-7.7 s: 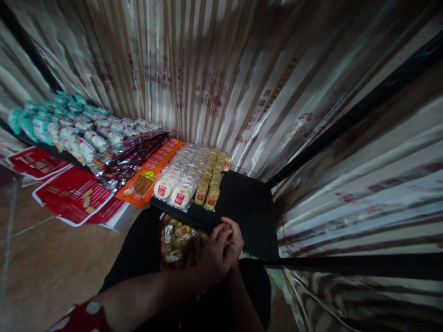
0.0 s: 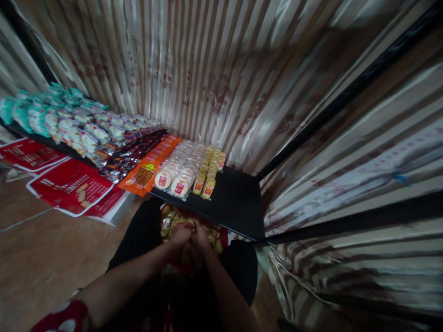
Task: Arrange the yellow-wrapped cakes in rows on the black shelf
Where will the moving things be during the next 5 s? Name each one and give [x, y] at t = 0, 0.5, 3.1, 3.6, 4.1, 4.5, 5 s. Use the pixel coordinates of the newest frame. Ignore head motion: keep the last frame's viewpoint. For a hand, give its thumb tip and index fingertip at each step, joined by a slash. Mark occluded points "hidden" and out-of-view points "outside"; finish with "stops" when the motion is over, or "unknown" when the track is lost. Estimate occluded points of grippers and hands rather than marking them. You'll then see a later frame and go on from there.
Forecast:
yellow-wrapped cake: hidden [206, 222] [222, 166] stops
left hand: [190, 230]/[195, 230] [199, 225]/[201, 216] [229, 216]/[231, 206] [178, 227]/[181, 219] [179, 218]/[181, 211] [177, 216]/[179, 211] [185, 231]/[189, 223]
right hand: [192, 230]/[189, 222] [208, 230]/[207, 220] [230, 203]/[227, 196] [190, 226]/[186, 220] unknown

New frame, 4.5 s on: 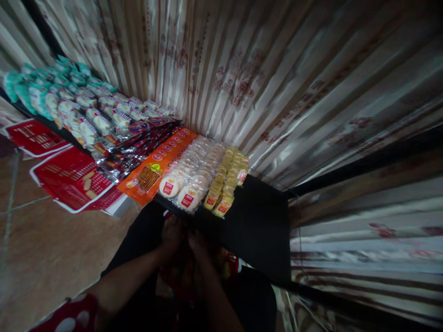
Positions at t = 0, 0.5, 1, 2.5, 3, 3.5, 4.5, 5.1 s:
yellow-wrapped cake: hidden hidden [221, 254] hidden hidden [242, 182] stops
left hand: [180, 228]/[183, 220] [187, 256]/[193, 245] [210, 272]/[214, 257] unknown
right hand: [188, 228]/[185, 228] [192, 254]/[191, 247] [237, 271]/[237, 254] unknown

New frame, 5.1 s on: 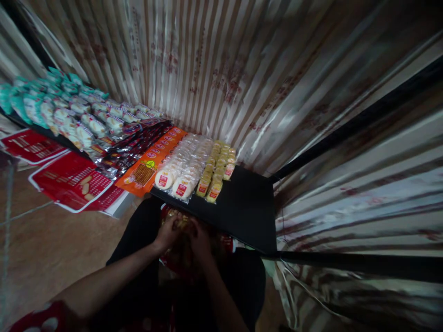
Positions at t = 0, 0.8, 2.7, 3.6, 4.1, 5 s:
yellow-wrapped cake: hidden [216, 218] [228, 173] stops
yellow-wrapped cake: hidden hidden hidden hidden [206, 238] [237, 205]
left hand: [179, 228]/[182, 221] [211, 230]/[207, 219] unknown
right hand: [192, 231]/[189, 219] [228, 229]/[229, 221] [236, 198]/[237, 193] [212, 251]/[208, 241] [207, 249]/[208, 237] [240, 211]/[241, 205]

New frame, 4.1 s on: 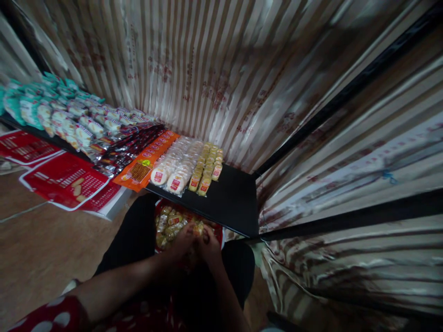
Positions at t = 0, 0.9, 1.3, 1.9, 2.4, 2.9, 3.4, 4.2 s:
yellow-wrapped cake: [199, 228] [225, 196] [219, 178] [216, 175] stops
left hand: [196, 234]/[197, 224] [218, 207]/[219, 196] [223, 189]/[219, 183] [221, 185]/[218, 178] [220, 209]/[223, 203] [193, 233]/[196, 231] [201, 227]/[205, 221] [190, 222]/[194, 218]
right hand: [199, 235]/[201, 226] [227, 199]/[228, 195] [222, 180]/[222, 178] [218, 177]/[220, 171] [225, 200]/[223, 197] [211, 228]/[210, 225] [208, 229]/[207, 229] [199, 233]/[193, 224]

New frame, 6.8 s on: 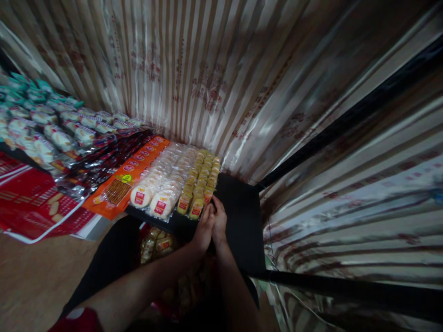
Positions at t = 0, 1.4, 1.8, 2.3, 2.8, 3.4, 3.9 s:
yellow-wrapped cake: hidden hidden [187, 271] [197, 262] [215, 221] [208, 204] [207, 204]
left hand: [212, 215]/[213, 204] [178, 278]/[187, 270] [177, 281]/[186, 260] [190, 274]/[195, 261] [202, 252]/[208, 234] [206, 232]/[207, 217] [205, 229]/[209, 217]
right hand: [212, 205]/[211, 197] [191, 282]/[189, 268] [194, 276]/[193, 267] [198, 273]/[199, 261] [217, 227]/[219, 217] [209, 208]/[212, 199] [208, 209]/[211, 201]

